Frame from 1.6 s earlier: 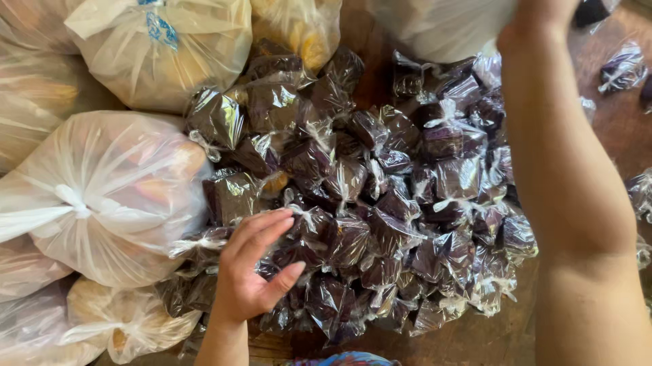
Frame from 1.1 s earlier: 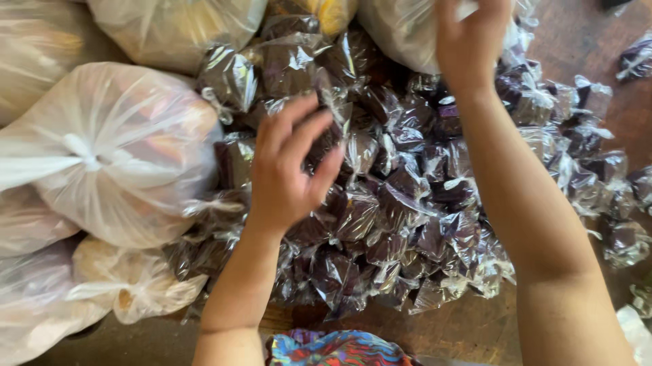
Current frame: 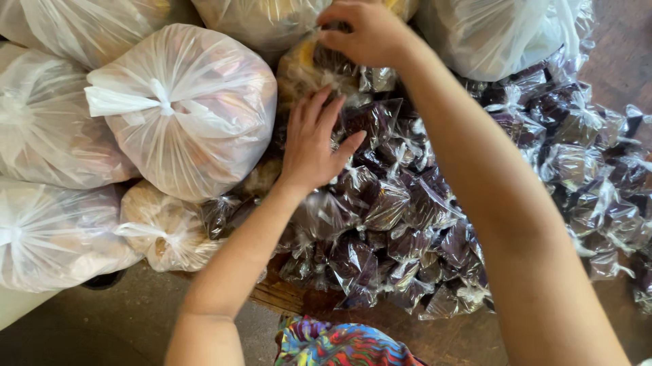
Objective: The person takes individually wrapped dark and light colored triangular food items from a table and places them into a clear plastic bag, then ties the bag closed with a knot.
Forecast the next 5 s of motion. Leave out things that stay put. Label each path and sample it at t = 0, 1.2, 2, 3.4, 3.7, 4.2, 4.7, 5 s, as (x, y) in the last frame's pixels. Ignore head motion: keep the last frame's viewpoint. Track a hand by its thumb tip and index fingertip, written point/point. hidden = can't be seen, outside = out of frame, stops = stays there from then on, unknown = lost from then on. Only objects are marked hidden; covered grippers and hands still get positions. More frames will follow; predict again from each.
pile of wrapped dark cakes: (407, 198) (437, 203) (558, 235) outside outside outside outside (501, 349)
wrapped dark cake: (219, 216) (219, 216) (219, 216) (221, 211) (290, 251) hidden hidden hidden
wrapped dark cake: hidden (296, 108) (296, 108) (305, 71) (439, 110) hidden hidden hidden
wrapped dark cake: hidden (237, 242) (237, 242) (237, 242) (237, 242) (238, 204) (242, 209) (304, 203)
left hand: (362, 138)/(339, 96) (398, 150)/(382, 125) (522, 208)/(509, 162) (241, 202)/(202, 191) (307, 259)/(289, 237) (245, 242)/(210, 227) (228, 241)/(228, 223) (294, 236)/(292, 212)
right hand: (325, 34)/(323, 19) (403, 55)/(407, 34) (500, 117)/(509, 103) (304, 117)/(312, 100) (440, 154)/(438, 133) unknown

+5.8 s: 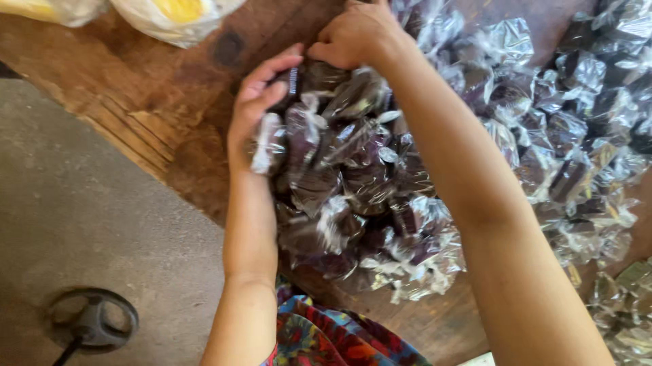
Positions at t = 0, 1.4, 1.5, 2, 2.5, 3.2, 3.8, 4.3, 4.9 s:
pile of wrapped dark cakes: (397, 173) (457, 184) (461, 204) (465, 213) (390, 199) (421, 216) stops
pack of white bags with red print: (456, 335) (456, 335) (456, 335) (456, 335) (456, 335) (456, 335) (458, 321) (438, 317) (453, 320)
left hand: (280, 89)/(297, 60) (444, 11)/outside (474, 62)/(472, 25) (297, 175)/(301, 136) (285, 240)/(310, 202) (354, 348)/(382, 337) (435, 334)/(440, 330) (421, 323)/(420, 316) (432, 315)/(429, 311)

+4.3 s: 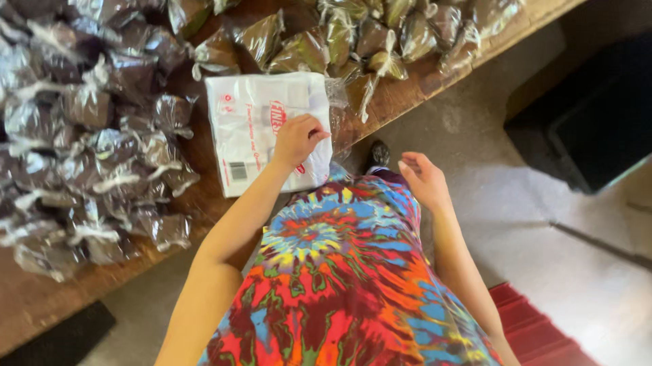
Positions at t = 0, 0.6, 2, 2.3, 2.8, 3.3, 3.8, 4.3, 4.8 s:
pack of white bags with red print: (270, 132) (284, 107) (320, 92) (315, 95) stops
white plastic carrier bag: hidden hidden (437, 84) (421, 86) (400, 109) (395, 106) (405, 103) (401, 103) (398, 94)
left hand: (328, 135)/(318, 133) (314, 118)/(310, 119) (375, 114)/(360, 95) (345, 99)/(334, 94) (347, 127)/(331, 120) (321, 105)/(321, 108) (336, 112)/(331, 115) (351, 113)/(342, 117) (388, 125)/(365, 124)
right hand: (404, 165)/(408, 156) (333, 114)/(327, 118) (486, 77)/(483, 69) (483, 80)/(476, 76) (447, 106)/(446, 103) (451, 105)/(450, 103) (465, 103)/(461, 99) (472, 101)/(484, 88) (380, 112)/(376, 112)

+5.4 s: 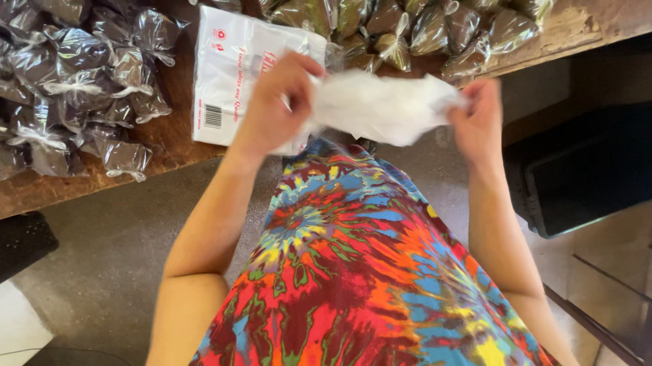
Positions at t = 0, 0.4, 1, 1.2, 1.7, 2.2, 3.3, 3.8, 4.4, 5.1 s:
white plastic carrier bag: (387, 105) (396, 73) (387, 98) (333, 89) (334, 109) (311, 124) (318, 121) (315, 114) (302, 112) (288, 105)
handful of wrapped dark cakes: hidden hidden hidden hidden hidden (133, 76) (197, 51) (227, 39) (224, 34) (185, 31)
left hand: (303, 96)/(300, 97) (283, 100)/(305, 49) (348, 91)/(342, 80) (280, 64)/(264, 55) (243, 138)/(255, 121) (143, 105)/(117, 90) (213, 77)/(195, 57) (251, 59)/(221, 45) (238, 41)/(218, 39) (175, 45)/(181, 24)
right hand: (452, 106)/(470, 89) (468, 87)/(453, 79) (408, 125)/(395, 114) (386, 148)/(385, 151) (443, 77)/(423, 71) (399, 100)/(379, 90) (406, 106)/(389, 95) (392, 104)/(378, 92) (367, 111)/(360, 103) (359, 83)/(342, 65)

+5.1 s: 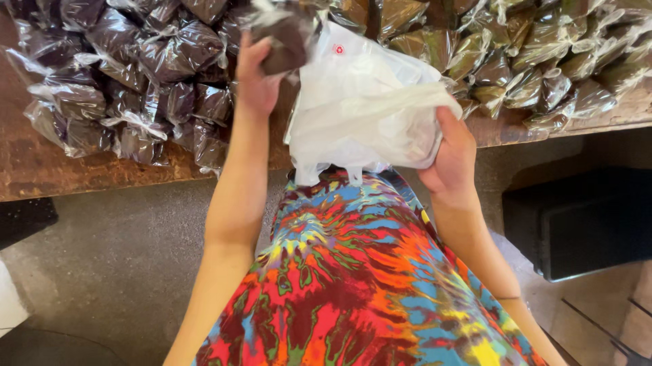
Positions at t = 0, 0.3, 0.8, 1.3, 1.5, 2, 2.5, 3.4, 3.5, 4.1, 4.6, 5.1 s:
white plastic carrier bag: (367, 120) (383, 111) (432, 109) (432, 122) (425, 125) (404, 115) (422, 122) (404, 117) (403, 115) (412, 109) (424, 110) (441, 104)
handful of wrapped dark cakes: (282, 39) (338, 184) (388, 106) (401, 117) (400, 115) (397, 114) hidden hidden hidden hidden hidden hidden
handful of wrapped dark cakes: hidden hidden (261, 0) outside outside (291, 77) (393, 121) (366, 116) (366, 117) (387, 106) (403, 107) (418, 98)
left hand: (273, 50)/(277, 32) (290, 182)/(330, 156) (383, 137)/(386, 99) (282, 14)/outside (279, 10)/outside (272, 102)/(305, 59) (357, 78)/(370, 56) unknown
right hand: (443, 111)/(427, 92) (444, 104)/(421, 87) (526, 113)/(478, 88) (529, 129)/(499, 103) (507, 133)/(482, 109) (466, 122)/(443, 100) (514, 136)/(486, 107) (470, 131)/(445, 105) (471, 131)/(449, 107) (474, 128)/(454, 107) (490, 127)/(470, 110) (516, 128)/(510, 101)

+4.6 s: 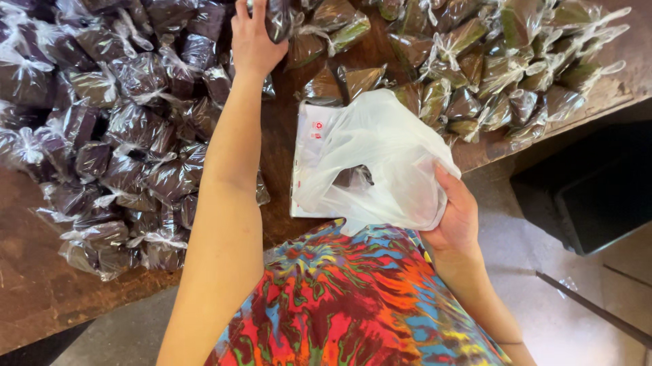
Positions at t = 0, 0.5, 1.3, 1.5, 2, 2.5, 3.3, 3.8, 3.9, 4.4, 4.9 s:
white plastic carrier bag: (382, 163) (394, 156) (386, 158) (388, 153) (373, 168) (369, 177) (380, 187) (374, 187) (377, 188) (374, 190) (380, 177)
handful of wrapped dark cakes: (273, 17) (266, 29) (370, 174) (350, 145) (314, 165) (340, 181) hidden hidden hidden hidden hidden
handful of wrapped dark cakes: hidden hidden (259, 87) (259, 87) (259, 87) (259, 87) (260, 75) (261, 87) (260, 87) (277, 207) (394, 201)
left hand: (284, 40)/outside (265, 28)/(244, 5) (358, 162)/(369, 146) (339, 132)/(344, 123) (315, 163)/(319, 151) (330, 179)/(335, 152) (277, 86)/(244, 50) (276, 101)/(247, 84) (275, 102)/(246, 82) (246, 204)/(292, 166) (377, 191)/(375, 176)
right hand: (443, 169)/(423, 155) (464, 168)/(454, 143) (435, 183)/(424, 174) (464, 158)/(449, 153) (462, 185)/(450, 177) (451, 202)/(437, 189) (458, 188)/(445, 181) (449, 190)/(436, 184) (448, 191)/(436, 184) (427, 192)/(416, 185) (452, 188)/(442, 183)

